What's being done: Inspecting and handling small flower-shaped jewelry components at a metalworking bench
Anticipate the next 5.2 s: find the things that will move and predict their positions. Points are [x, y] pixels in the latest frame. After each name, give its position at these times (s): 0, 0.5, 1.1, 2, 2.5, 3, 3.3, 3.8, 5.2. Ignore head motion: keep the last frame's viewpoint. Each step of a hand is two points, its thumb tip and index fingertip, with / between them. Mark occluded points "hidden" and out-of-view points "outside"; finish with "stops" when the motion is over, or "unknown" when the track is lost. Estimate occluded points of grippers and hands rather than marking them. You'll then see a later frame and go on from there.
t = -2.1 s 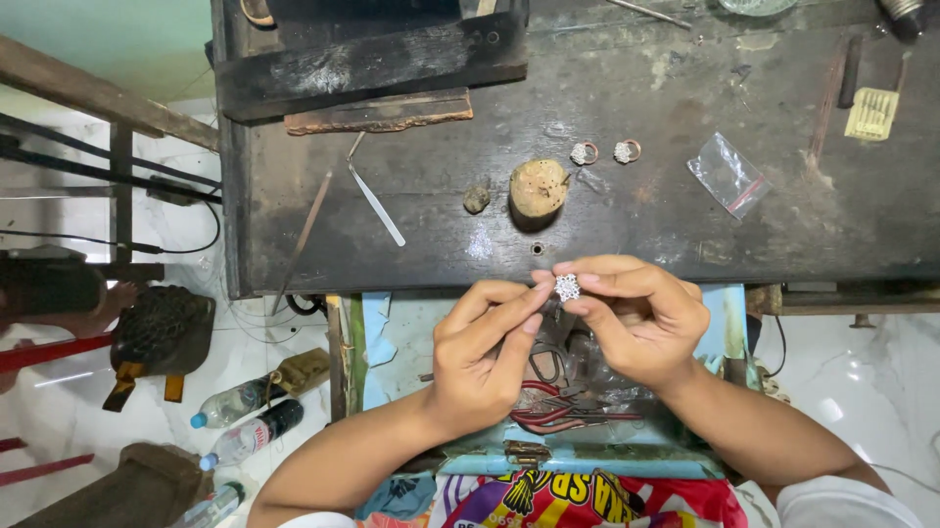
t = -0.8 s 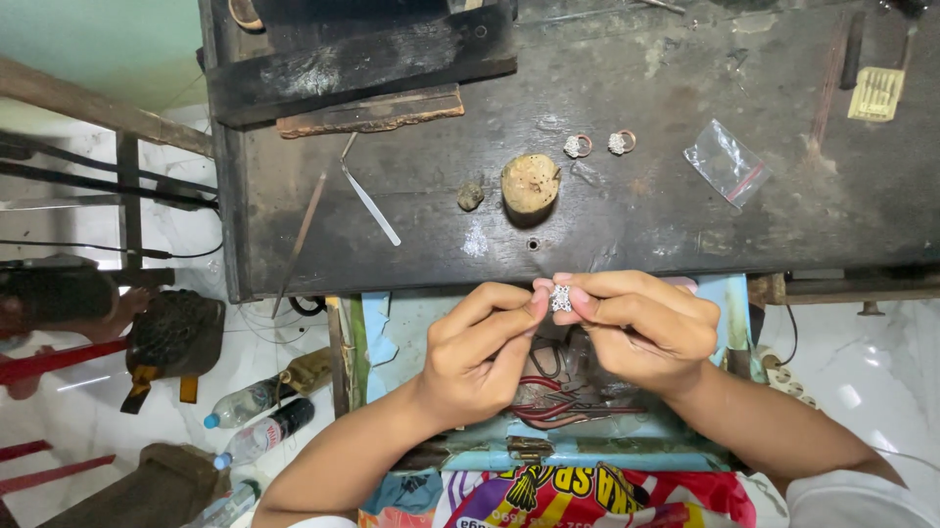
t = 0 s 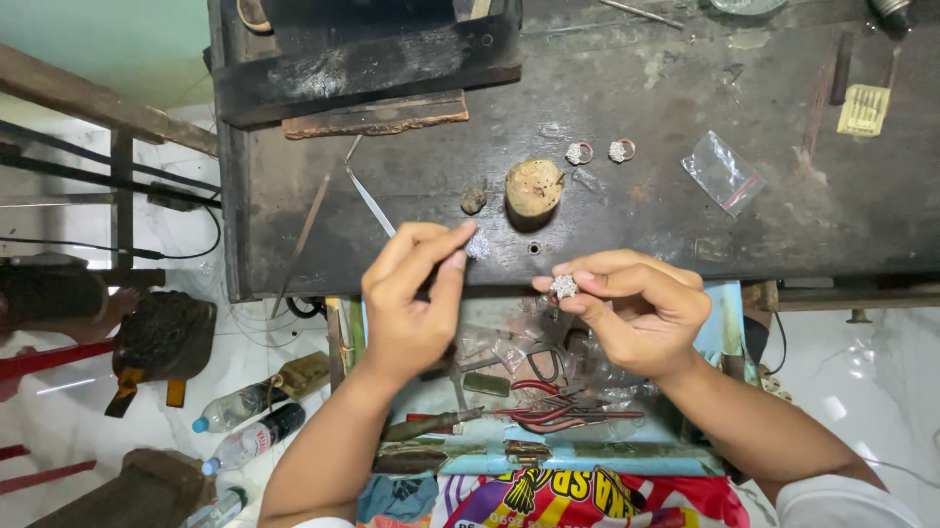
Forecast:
flower-shaped jeweled ring: [564, 286] [567, 283] [572, 274] [567, 266] [568, 263] [564, 265] [562, 262] [550, 284] [545, 292]
left hand: [456, 249]/[475, 229] [432, 227]/[444, 213] [445, 228]/[462, 214] [450, 248]/[462, 240] [451, 250]/[463, 244] [451, 249]/[463, 245] [453, 241]/[469, 234] [498, 303]/[522, 295] [499, 308]/[528, 304]
right hand: [562, 293]/[574, 289] [563, 294]/[576, 284] [569, 285]/[585, 275] [570, 279]/[582, 255] [566, 281]/[577, 251] [565, 281]/[576, 252] [559, 279]/[567, 250] [545, 297]/[556, 269] [541, 302]/[547, 280]

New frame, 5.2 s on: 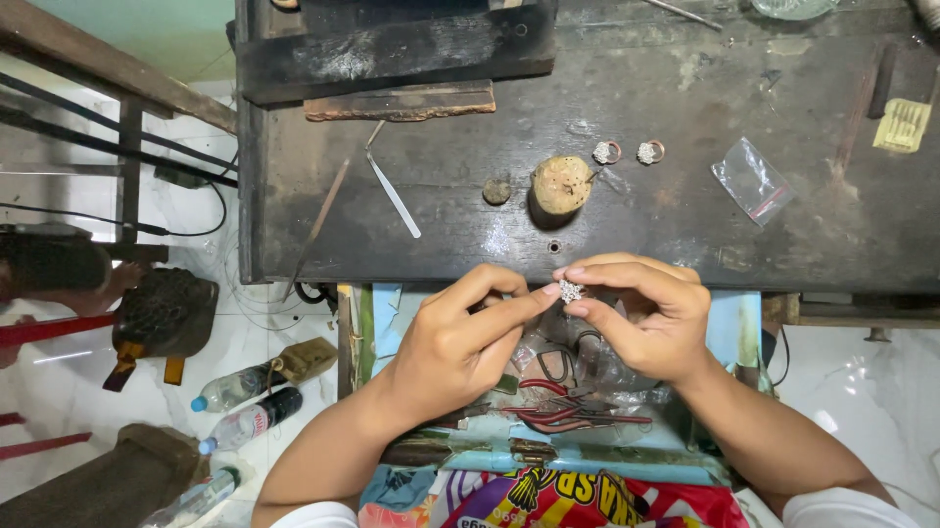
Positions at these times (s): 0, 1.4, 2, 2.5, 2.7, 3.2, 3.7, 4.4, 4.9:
flower-shaped jeweled ring: [570, 290] [574, 291] [581, 296] [584, 294] [582, 294] [581, 297] [584, 297] [592, 294] [596, 292]
left hand: [522, 304]/[553, 302] [528, 305]/[560, 306] [534, 309]/[568, 305] [559, 313]/[572, 297] [558, 312]/[567, 295] [558, 305]/[570, 308] [566, 305]/[578, 310] [550, 303]/[562, 293] [472, 225]/[490, 210]
right hand: [564, 301]/[571, 279] [565, 296]/[574, 284] [578, 304]/[585, 285] [576, 306]/[600, 307] [571, 304]/[599, 310] [572, 302]/[594, 317] [583, 296]/[595, 316] [581, 307]/[601, 301] [584, 305]/[609, 298]

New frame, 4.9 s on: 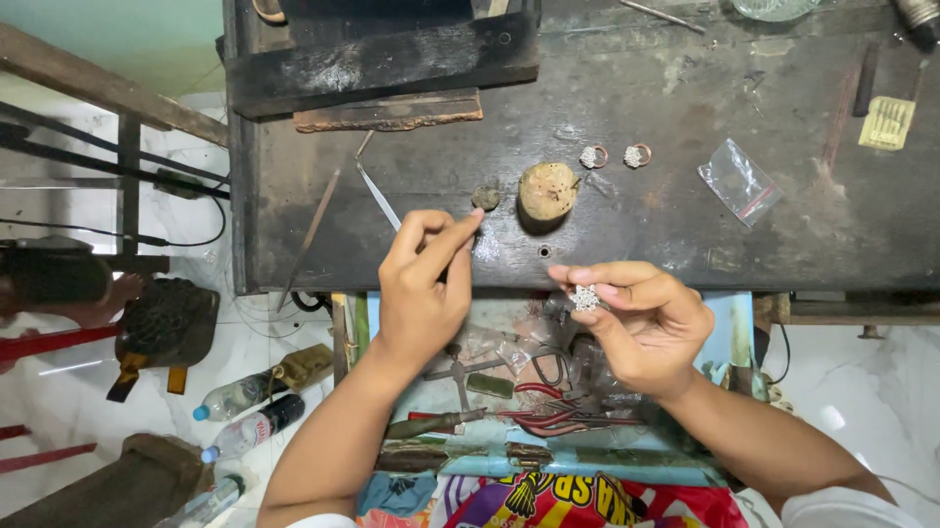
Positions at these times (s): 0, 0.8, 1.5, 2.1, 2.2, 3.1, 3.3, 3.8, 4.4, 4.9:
flower-shaped jeweled ring: [585, 298] [586, 286] [587, 281] [586, 282] [585, 281] [566, 284] [565, 290] stops
left hand: [461, 233]/[478, 218] [442, 235]/[472, 208] [464, 251]/[473, 242] [463, 249]/[473, 247] [462, 247]/[473, 246] [502, 287]/[523, 271] [519, 310]/[540, 298] [513, 313]/[547, 309] stops
right hand: [573, 311]/[597, 303] [575, 303]/[601, 289] [579, 297]/[604, 285] [574, 299]/[601, 288] [573, 300]/[601, 286] [557, 303]/[577, 292] stops

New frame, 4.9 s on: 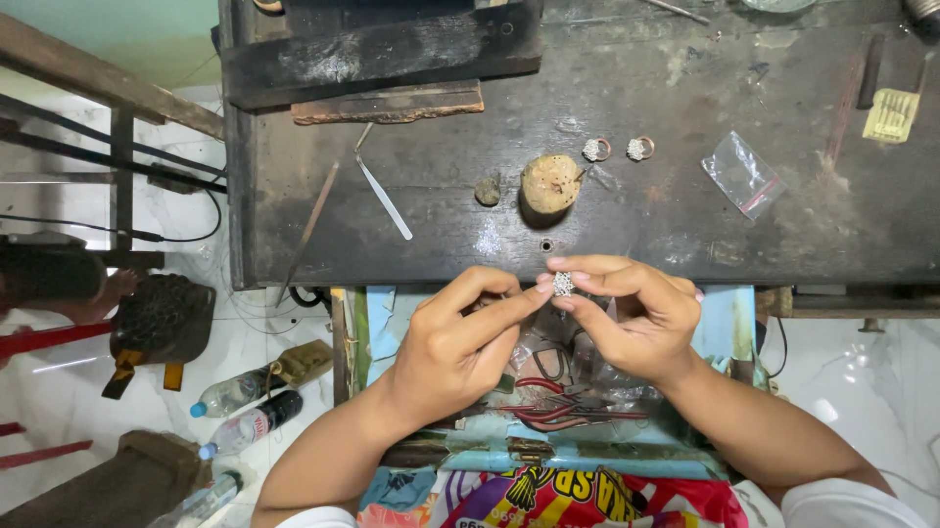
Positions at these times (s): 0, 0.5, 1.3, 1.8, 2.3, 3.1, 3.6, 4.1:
left hand: [514, 301]/[548, 296] [512, 304]/[546, 300] [513, 306]/[548, 299] [508, 308]/[542, 313] [511, 304]/[547, 303] [549, 309]/[565, 291] [552, 314]/[566, 302] [555, 315]/[569, 316]
right hand: [556, 295]/[576, 289] [558, 298]/[575, 291] [554, 297]/[571, 292] [556, 299]/[570, 299] [558, 299]/[576, 295] [561, 297]/[583, 300] [576, 300]/[581, 317] [570, 303]/[578, 321]

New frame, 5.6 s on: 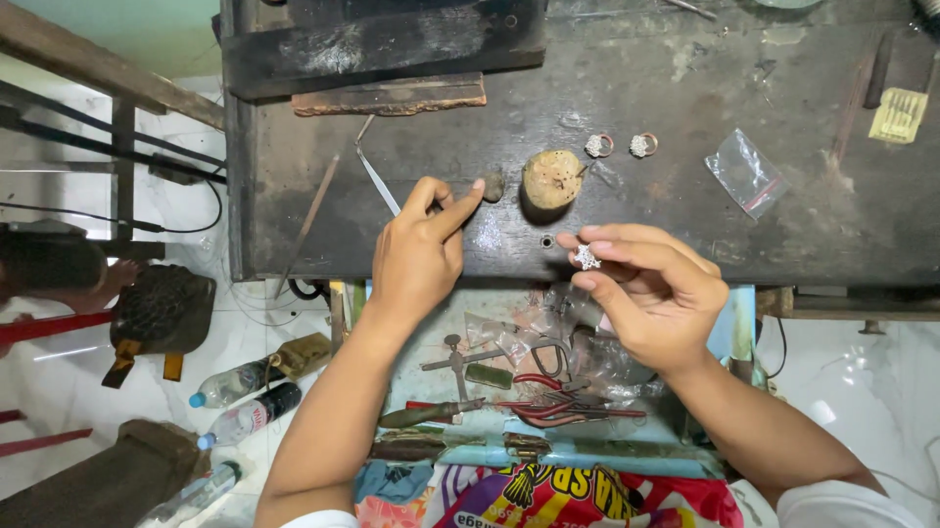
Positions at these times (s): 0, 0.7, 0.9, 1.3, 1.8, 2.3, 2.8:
left hand: [452, 217]/[482, 196] [460, 237]/[468, 232] [459, 238]/[465, 232] [458, 237]/[462, 235] [450, 229]/[459, 226] stops
right hand: [575, 275]/[595, 249] [585, 266]/[609, 229] [584, 267]/[607, 230] [579, 269]/[603, 230] [575, 272]/[597, 232] [579, 270]/[599, 235] [575, 272]/[590, 241]

